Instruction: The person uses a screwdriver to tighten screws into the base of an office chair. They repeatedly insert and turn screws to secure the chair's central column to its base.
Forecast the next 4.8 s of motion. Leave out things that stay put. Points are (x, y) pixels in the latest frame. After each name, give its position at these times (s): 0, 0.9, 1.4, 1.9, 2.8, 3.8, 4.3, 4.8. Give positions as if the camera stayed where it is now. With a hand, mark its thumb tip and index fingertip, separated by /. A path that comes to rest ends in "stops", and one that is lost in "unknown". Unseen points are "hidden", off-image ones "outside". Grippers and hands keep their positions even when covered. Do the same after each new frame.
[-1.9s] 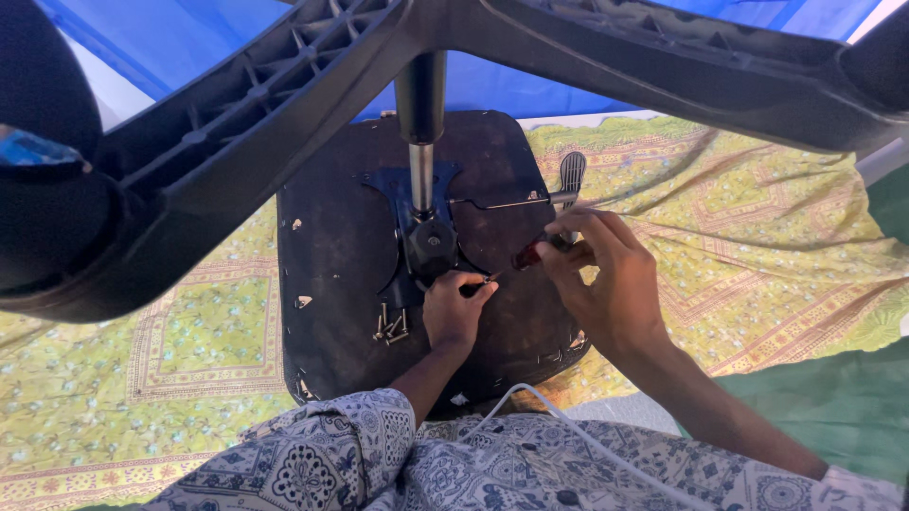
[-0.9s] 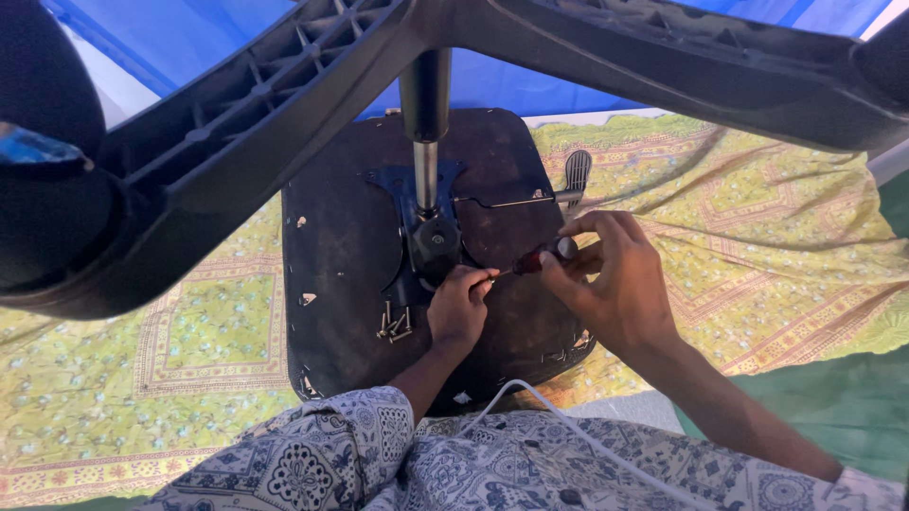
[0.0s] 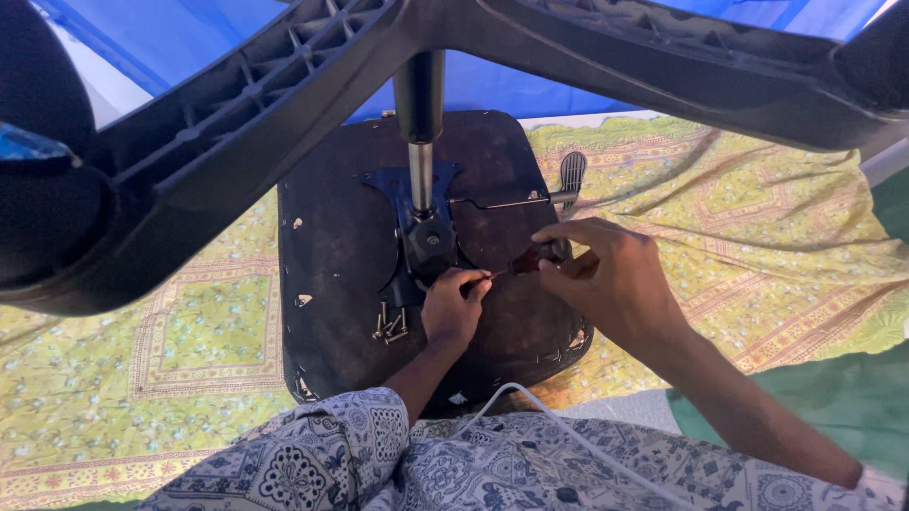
right hand: (548, 273)/(546, 237) (541, 252)/(540, 236) (549, 261)/(550, 231) (557, 268)/(562, 230) (549, 249)/(557, 216) (538, 257)/(541, 219) (538, 248)/(542, 232) (545, 272)/(540, 228)

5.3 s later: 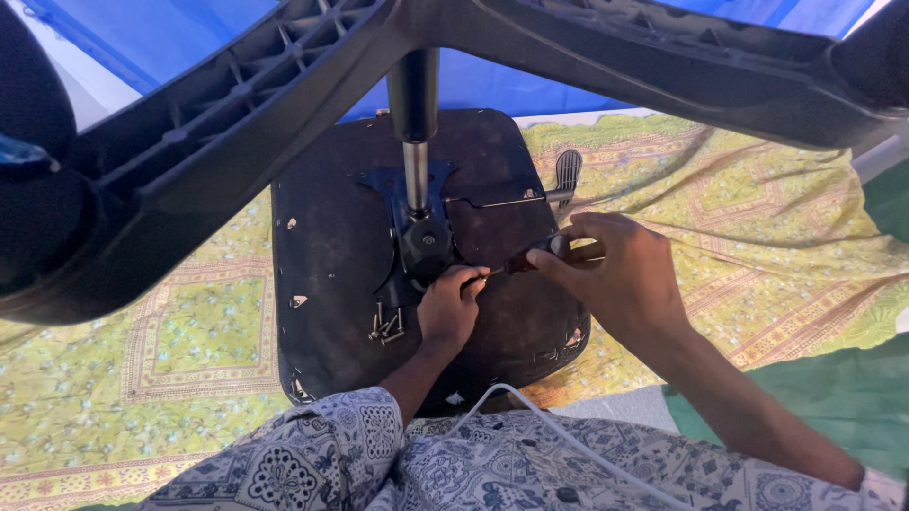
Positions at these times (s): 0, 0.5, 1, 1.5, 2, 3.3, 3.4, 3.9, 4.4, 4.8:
screwdriver with red and black handle: (523, 263) (523, 262) (528, 260) (530, 259) (526, 267) (547, 318) (547, 328) (566, 293) (629, 291) (619, 295)
left hand: (482, 283)/(482, 275) (491, 281)/(478, 281) (489, 279)/(470, 282) (486, 283)/(478, 279) (490, 280)/(471, 271) (409, 330)/(384, 297) (415, 336)/(398, 295) (385, 339)/(402, 316) (388, 351)/(338, 300) (339, 362)/(326, 382)
right hand: (537, 260)/(564, 234) (538, 261)/(555, 222) (543, 256)/(543, 236) (547, 260)/(546, 231) (541, 278)/(549, 260) (557, 348)/(572, 344) (555, 362)/(569, 359) (562, 320)/(582, 330) (607, 305)/(604, 315) (597, 305)/(594, 326)

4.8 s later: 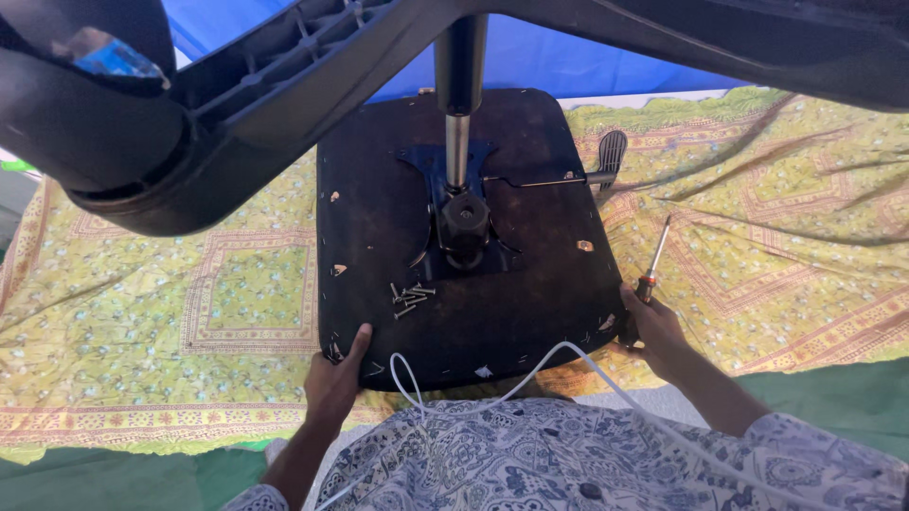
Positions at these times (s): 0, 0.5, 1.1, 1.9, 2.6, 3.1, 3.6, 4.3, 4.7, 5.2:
screwdriver with red and black handle: (648, 280) (637, 281) (616, 293) (612, 260) (612, 280) (610, 284) (610, 294) (616, 294) (621, 297) (614, 290)
black office chair: (460, 203) (453, 205) (441, 204) (448, 197) stops
left hand: (370, 331)/(355, 352) (351, 325)/(347, 341) (328, 317)/(313, 345) (495, 279)/(481, 277) (533, 357)/(531, 286) (534, 356)/(531, 285) (568, 311)/(584, 292) (599, 319)/(609, 304) (605, 315)/(618, 304) (599, 323)/(603, 298)
right hand: (625, 289)/(621, 311) (614, 290)/(610, 310) (596, 304)/(592, 324) (608, 252)/(614, 240) (625, 266)/(624, 250) (624, 273)/(620, 258) (608, 312)/(620, 292) (607, 293)/(631, 297) (617, 295)/(658, 312) (615, 288)/(647, 305)

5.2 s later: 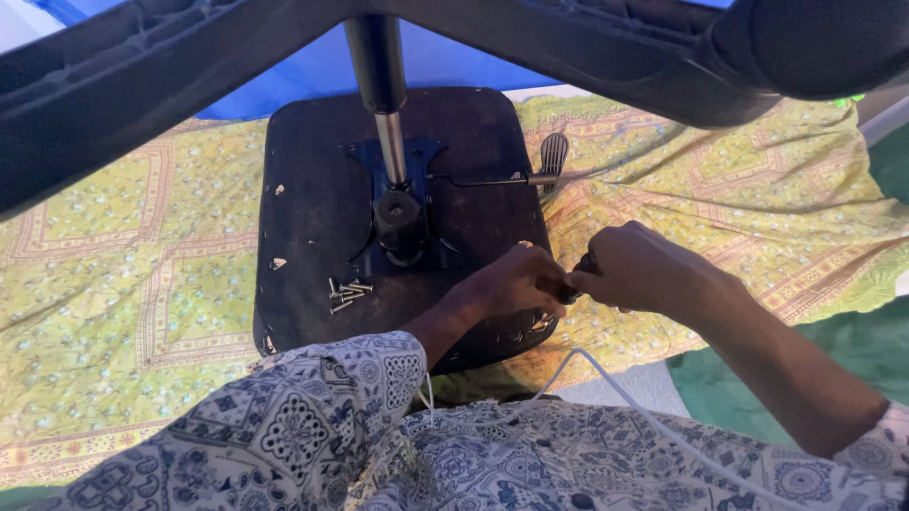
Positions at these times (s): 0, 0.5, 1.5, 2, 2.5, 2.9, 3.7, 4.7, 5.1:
screwdriver with red and black handle: (575, 280) (550, 272) (534, 275) (539, 268) (531, 284) (527, 280) (537, 294) stops
left hand: (563, 313)/(567, 288) (544, 301)/(549, 284) (535, 292)/(534, 282) (534, 298)/(535, 281) (526, 309)/(524, 291) (524, 311)/(526, 295) (524, 313)/(539, 295) (532, 319)/(538, 293) (525, 299)/(541, 289)
right hand: (575, 277)/(606, 293) (540, 279)/(568, 284) (526, 296)/(525, 268) (527, 281)/(539, 261) (534, 297)/(518, 276) (525, 297)/(538, 266) (537, 309)/(547, 271) (536, 303)/(538, 277) (549, 299)/(531, 266)

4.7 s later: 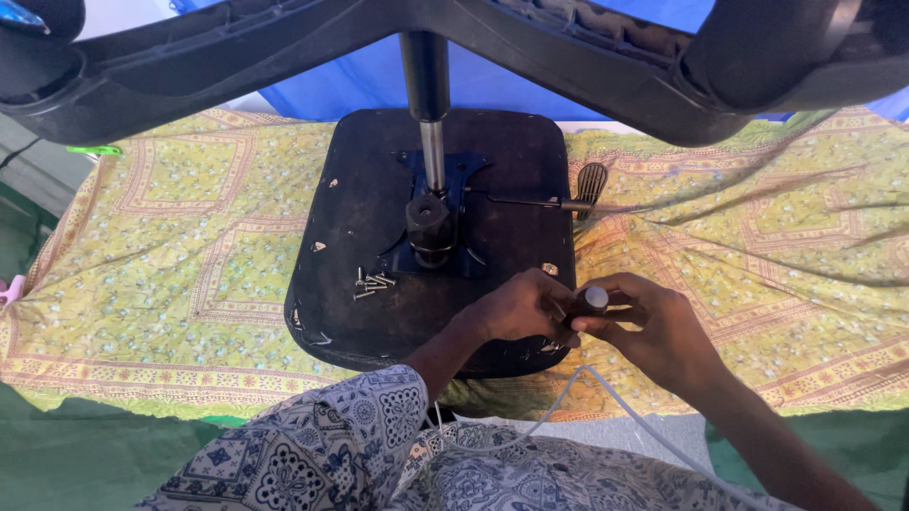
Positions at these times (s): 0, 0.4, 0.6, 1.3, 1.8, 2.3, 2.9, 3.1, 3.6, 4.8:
left hand: (573, 340)/(581, 315) (566, 318)/(584, 311) (549, 324)/(578, 310) (568, 326)/(582, 310) (568, 333)/(573, 319) (576, 326)/(588, 300) (569, 333)/(580, 316) (573, 340)/(581, 308) (572, 336)/(582, 312) (583, 335)/(583, 300)
right hand: (580, 327)/(585, 300) (594, 324)/(578, 288) (587, 323)/(580, 296) (585, 303)/(581, 270) (580, 315)/(569, 281) (584, 305)/(581, 281) (588, 313)/(570, 279) (582, 317)/(580, 287) (594, 321)/(578, 294) (579, 309)/(585, 289)

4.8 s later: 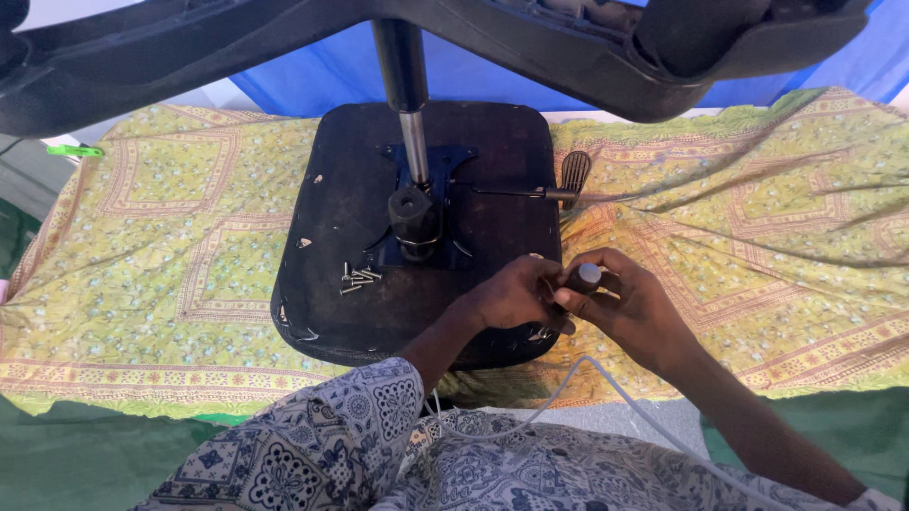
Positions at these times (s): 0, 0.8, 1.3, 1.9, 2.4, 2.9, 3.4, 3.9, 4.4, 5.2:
left hand: (572, 327)/(570, 291) (564, 327)/(577, 299) (554, 308)/(564, 295) (559, 312)/(566, 291) (570, 321)/(581, 280) (561, 308)/(571, 284) (556, 298)/(568, 284) (568, 313)/(570, 283) (555, 309)/(565, 295) (561, 303)/(572, 277)
right hand: (565, 300)/(571, 281) (564, 305)/(565, 282) (576, 289)/(567, 259) (579, 288)/(572, 258) (566, 298)/(564, 258) (574, 292)/(576, 268) (579, 282)/(574, 256) (571, 287)/(575, 261) (575, 292)/(580, 258) (572, 288)/(582, 246)

